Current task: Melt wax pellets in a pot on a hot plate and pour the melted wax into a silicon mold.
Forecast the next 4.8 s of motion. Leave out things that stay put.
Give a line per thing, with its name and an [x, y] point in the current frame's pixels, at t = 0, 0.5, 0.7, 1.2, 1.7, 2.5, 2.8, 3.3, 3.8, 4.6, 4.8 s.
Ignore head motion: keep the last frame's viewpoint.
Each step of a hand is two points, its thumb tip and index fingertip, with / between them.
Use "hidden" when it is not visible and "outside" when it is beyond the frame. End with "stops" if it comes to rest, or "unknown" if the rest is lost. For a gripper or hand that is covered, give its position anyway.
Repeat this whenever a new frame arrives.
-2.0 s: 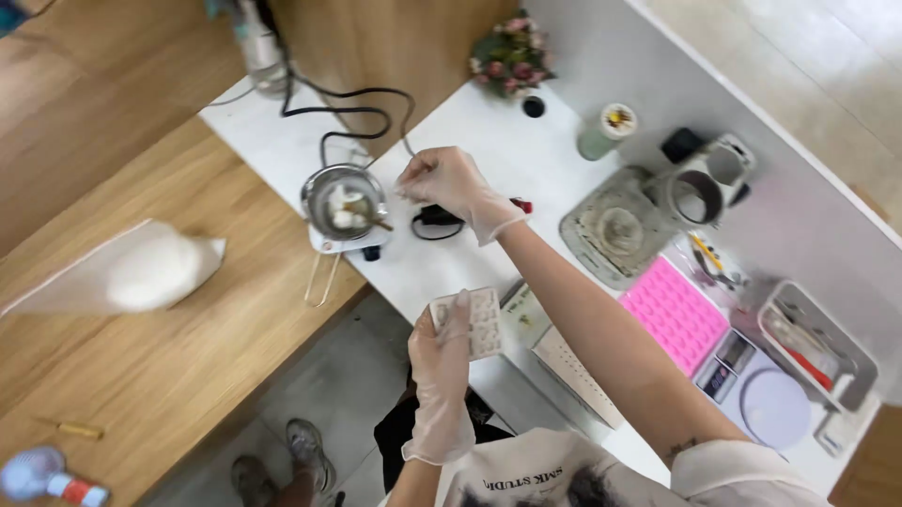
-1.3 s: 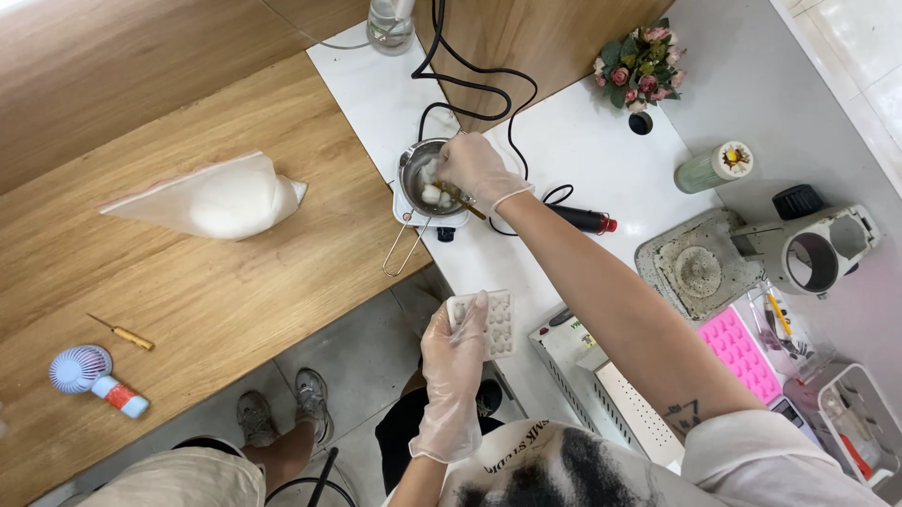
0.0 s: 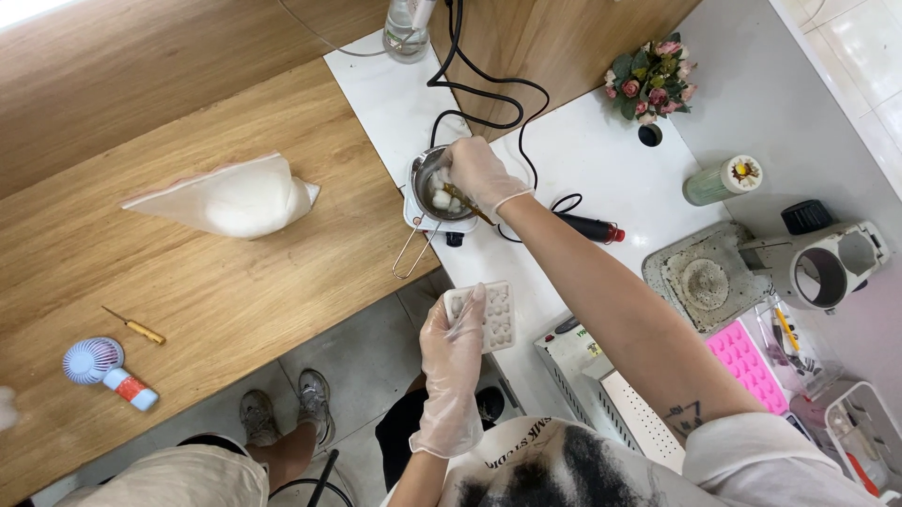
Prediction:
white silicone mold: [479, 318] [489, 295] [544, 291] [820, 434] outside outside outside outside outside [685, 451] [680, 441]
left hand: [475, 292]/[483, 300] [468, 274]/[478, 274] [510, 267]/[530, 271] [870, 403]/[856, 421] outside outside outside outside outside/[795, 501] [409, 266]/[388, 261] [430, 252]/[443, 272]
right hand: [446, 175]/[450, 174] [471, 163]/[476, 153] [611, 196]/[589, 181] outside/[888, 424] outside outside outside outside outside [736, 442]/[749, 447] [637, 369]/[643, 358]

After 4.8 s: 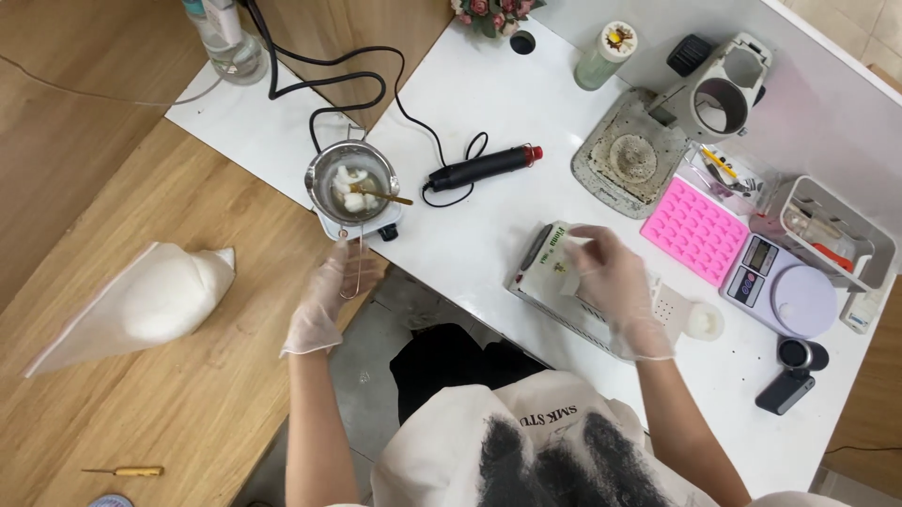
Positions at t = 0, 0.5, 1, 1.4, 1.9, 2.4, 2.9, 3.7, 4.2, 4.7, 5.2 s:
long gold spoon: [382, 194] [373, 185] [374, 179] [369, 174] [363, 171] [365, 187] [360, 161] [348, 163] [359, 177] [367, 167] [353, 167]
left hand: [340, 238]/[367, 250] [356, 240]/[366, 259] [356, 238]/[365, 257] [354, 238]/[365, 256] [355, 239]/[365, 258] [355, 239]/[363, 259] [358, 240]/[366, 259] stops
right hand: [565, 248]/[569, 236] [385, 174]/[382, 174] [377, 150]/[377, 164] [366, 147]/[362, 164] [356, 153]/[355, 160] [360, 157]/[366, 174] [368, 142]/[367, 155] [359, 144]/[354, 158] [365, 154]/[367, 171] [371, 140]/[376, 153] [366, 146]/[371, 159]

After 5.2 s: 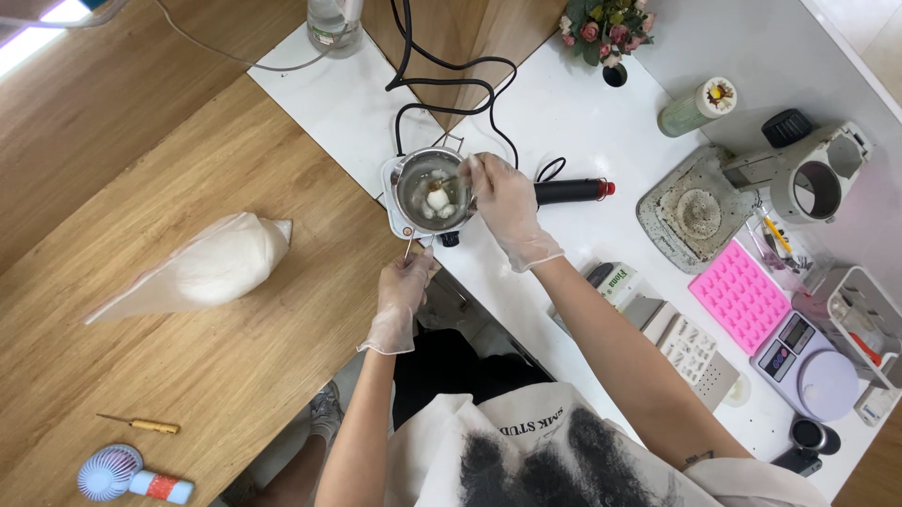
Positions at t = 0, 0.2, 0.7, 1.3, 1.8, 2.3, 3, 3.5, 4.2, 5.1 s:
steel melting pot with wire handle: [434, 190] [434, 189] [477, 192] [631, 249] [713, 292] [733, 289] [670, 221] [652, 223] [716, 286] [787, 306]
long gold spoon: [454, 179] [453, 195] [500, 218] [663, 287] [749, 330] [773, 329] [671, 256] [671, 256] [754, 316] [884, 339]
left hand: [428, 249]/[430, 269] [428, 247]/[429, 268] [463, 263]/[455, 282] [591, 322]/[567, 333] [671, 361]/[645, 366] [693, 362]/[668, 378] [626, 314]/[601, 325] [606, 306]/[582, 321] [653, 345]/[629, 356] [738, 368]/[712, 374]
right hand: [471, 160]/[469, 172] [469, 181]/[467, 190] [545, 209]/[522, 221] [708, 296]/[675, 297] [787, 343]/[750, 342] [817, 350]/[814, 334] [454, 235]/[456, 232] [447, 252]/[469, 238] [743, 345]/[754, 331] [881, 361]/[847, 352]

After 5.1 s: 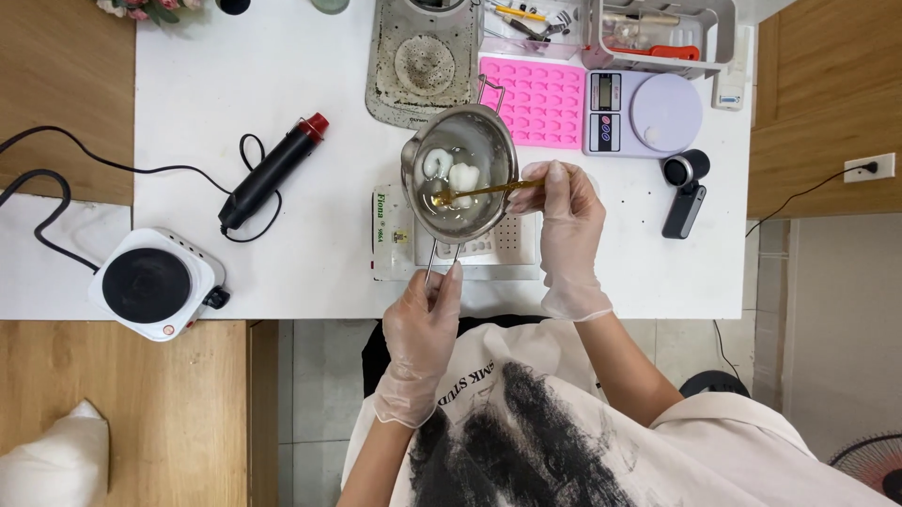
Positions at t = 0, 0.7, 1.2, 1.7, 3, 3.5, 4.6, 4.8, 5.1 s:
steel melting pot with wire handle: [459, 173] [460, 170] [424, 170] [425, 174] [440, 177] [424, 175] stops
long gold spoon: [492, 189] [497, 182] [524, 196] [519, 196] [476, 191] [506, 193] [504, 207] [501, 210] [514, 194]
left hand: [458, 275]/[445, 296] [455, 266]/[441, 282] [426, 263]/[418, 282] [426, 263]/[417, 282] [437, 269]/[424, 284] [424, 263]/[411, 279] [425, 264]/[414, 271] [425, 263]/[413, 278] [425, 263]/[413, 280]
right hand: [556, 167]/[532, 176] [564, 160]/[536, 171] [589, 178]/[564, 190] [576, 185]/[558, 194] [530, 177]/[510, 187] [567, 175]/[542, 187] [538, 219]/[536, 218] [531, 229]/[530, 225] [577, 191]/[561, 195]

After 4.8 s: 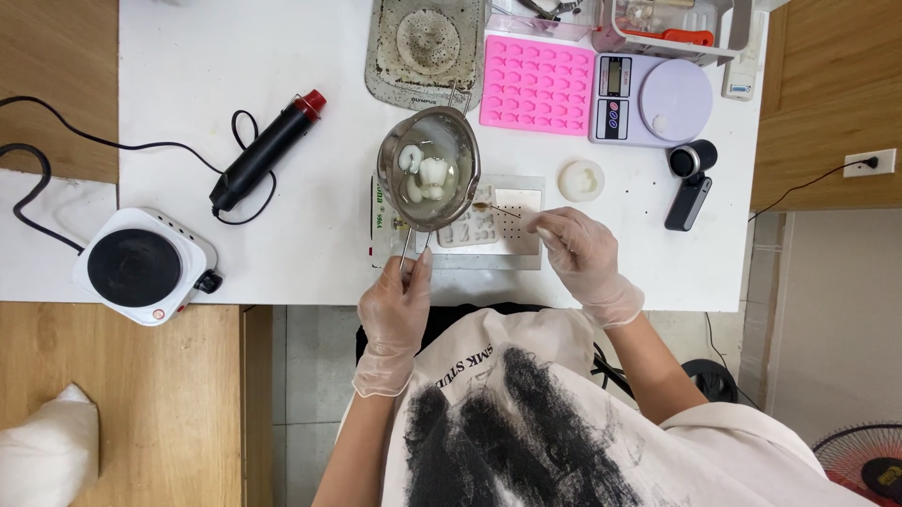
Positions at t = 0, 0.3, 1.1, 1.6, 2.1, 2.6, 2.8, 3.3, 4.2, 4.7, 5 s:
steel melting pot with wire handle: [430, 168] [429, 168] [442, 173] [426, 169] [423, 168] [423, 169] [422, 169] [424, 169] [430, 170] [436, 189] [452, 195]
long gold spoon: [510, 213] [525, 195] [483, 199] [530, 195] [520, 207] [510, 215] [507, 216] [512, 215] [489, 199] [524, 179] [521, 211]
left hand: [428, 259]/[415, 274] [428, 259]/[414, 276] [440, 264]/[425, 277] [427, 260]/[414, 274] [423, 259]/[412, 276] [424, 261]/[411, 276] [424, 259]/[411, 277] [425, 261]/[412, 276] [432, 265]/[419, 280] [454, 286]/[445, 309] [458, 291]/[462, 285]
right hand: [538, 228]/[538, 224] [588, 189]/[570, 192] [540, 186]/[520, 192] [591, 185]/[567, 191] [563, 213]/[552, 210] [539, 232]/[542, 229] [538, 239]/[535, 231] [540, 237]/[540, 229] [542, 202]/[528, 199] [598, 164]/[571, 171] [591, 192]/[566, 197]

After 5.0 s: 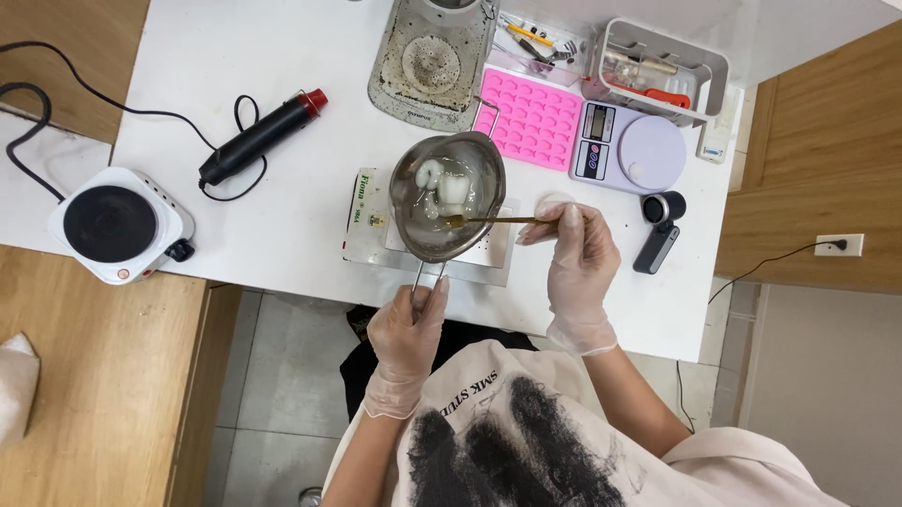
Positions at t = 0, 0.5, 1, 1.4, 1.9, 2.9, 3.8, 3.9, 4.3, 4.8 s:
steel melting pot with wire handle: [448, 196] [399, 191] [393, 195] [390, 186] [382, 176] stops
long gold spoon: [507, 220] [446, 228] [420, 233] [455, 228] [472, 239] [432, 221] [470, 233] stops
left hand: [436, 287]/[441, 281] [400, 284]/[387, 292] [382, 286]/[364, 299] [379, 272]/[365, 282] [376, 261]/[363, 275] [381, 261]/[368, 275] stops
right hand: [573, 212]/[550, 215] [507, 242]/[493, 236] [487, 238]/[462, 237] [516, 232]/[493, 234] [526, 241]/[504, 243] [488, 232]/[472, 228] [524, 242]/[503, 240] [526, 245]/[504, 243] [506, 245]/[490, 242] [505, 252]/[496, 247]

